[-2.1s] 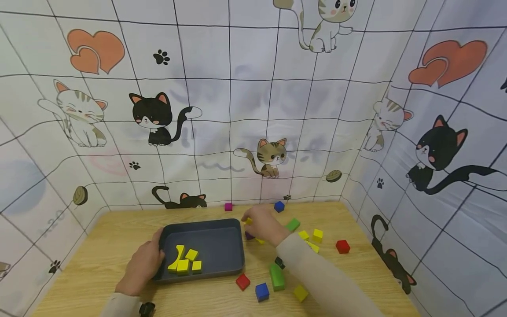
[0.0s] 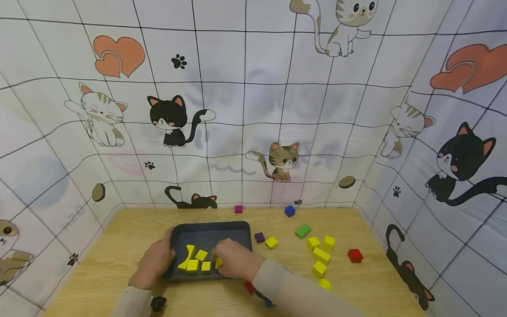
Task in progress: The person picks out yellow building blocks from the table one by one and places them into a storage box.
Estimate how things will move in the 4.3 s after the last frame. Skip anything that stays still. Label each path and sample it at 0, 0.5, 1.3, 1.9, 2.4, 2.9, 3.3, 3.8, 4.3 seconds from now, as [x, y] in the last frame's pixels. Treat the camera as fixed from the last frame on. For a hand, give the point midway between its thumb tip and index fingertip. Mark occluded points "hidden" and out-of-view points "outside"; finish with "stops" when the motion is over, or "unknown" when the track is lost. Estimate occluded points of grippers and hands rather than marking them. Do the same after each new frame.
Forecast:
yellow cube block: [272, 242] [272, 242] [272, 242] hidden hidden [267, 241] [268, 241] [267, 240] [257, 237]
right hand: [217, 267] [219, 263] [237, 248] [252, 238] [261, 239] [268, 242] [270, 245] [269, 243] [258, 239]

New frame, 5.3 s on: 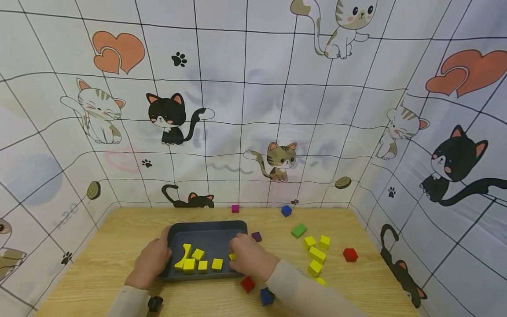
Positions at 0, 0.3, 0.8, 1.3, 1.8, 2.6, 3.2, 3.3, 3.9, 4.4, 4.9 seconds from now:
yellow cube block: [305, 300] [305, 300] [305, 300] [305, 300] [305, 300] [305, 300] [306, 298] [306, 298] [299, 300] [271, 293] [242, 273]
right hand: [233, 261] [230, 264] [229, 262] [244, 258] [278, 266] [305, 302] [303, 305] [303, 304] [296, 306] [269, 298] [240, 279]

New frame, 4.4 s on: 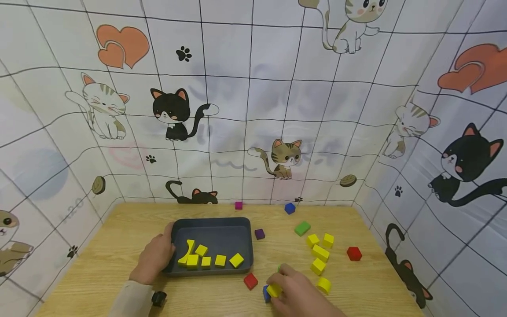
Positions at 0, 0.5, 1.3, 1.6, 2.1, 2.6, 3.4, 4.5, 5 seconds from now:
yellow cube block: [274, 291] [245, 271] [218, 245] stops
right hand: [272, 296] [243, 276] [218, 250] [218, 250] [216, 249] [223, 246] [255, 255] [306, 272] [315, 284]

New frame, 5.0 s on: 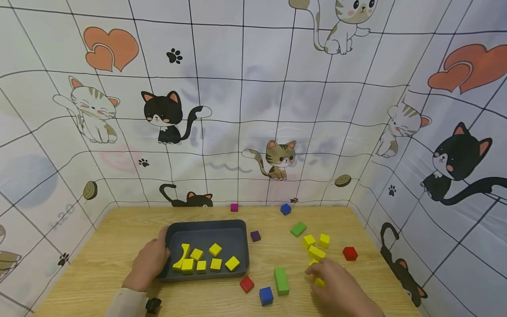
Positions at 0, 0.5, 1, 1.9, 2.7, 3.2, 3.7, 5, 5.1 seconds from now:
yellow rounded block: [319, 283] [319, 285] [318, 287] [317, 288] [309, 277] [290, 262] [266, 248] [237, 246] [237, 246]
right hand: [311, 285] [316, 291] [314, 294] [313, 295] [305, 282] [287, 265] [264, 252] [237, 248] [237, 249]

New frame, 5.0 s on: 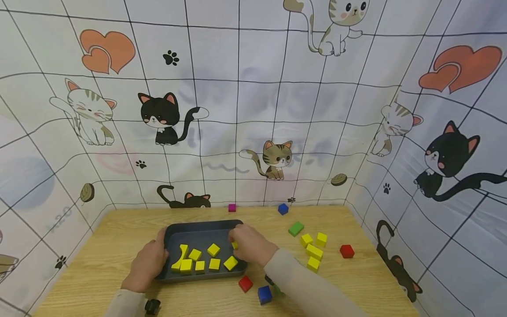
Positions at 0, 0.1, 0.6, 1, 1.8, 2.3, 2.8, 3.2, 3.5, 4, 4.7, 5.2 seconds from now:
yellow cube block: [307, 240] [307, 240] [307, 240] [307, 240] [307, 240] [307, 240] [304, 236] [303, 236] [299, 235] [288, 232] [262, 230] [245, 232]
right hand: [235, 248] [235, 249] [236, 247] [247, 240] [289, 236] [304, 240] [304, 239] [303, 239] [300, 238] [289, 234] [263, 233] [246, 236]

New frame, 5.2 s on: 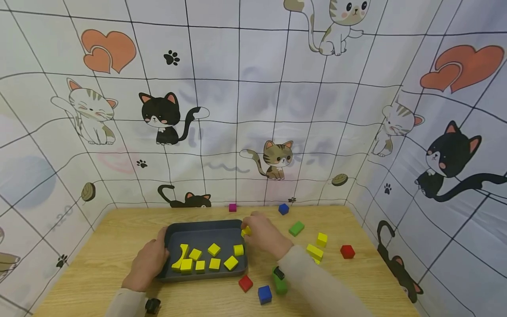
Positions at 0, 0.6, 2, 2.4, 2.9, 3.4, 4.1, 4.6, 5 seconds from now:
yellow cube block: [246, 232] [227, 241] [227, 249] stops
right hand: [246, 236] [227, 246] [248, 246] [274, 241] [306, 232] [320, 233] [320, 236] [320, 235] [317, 233]

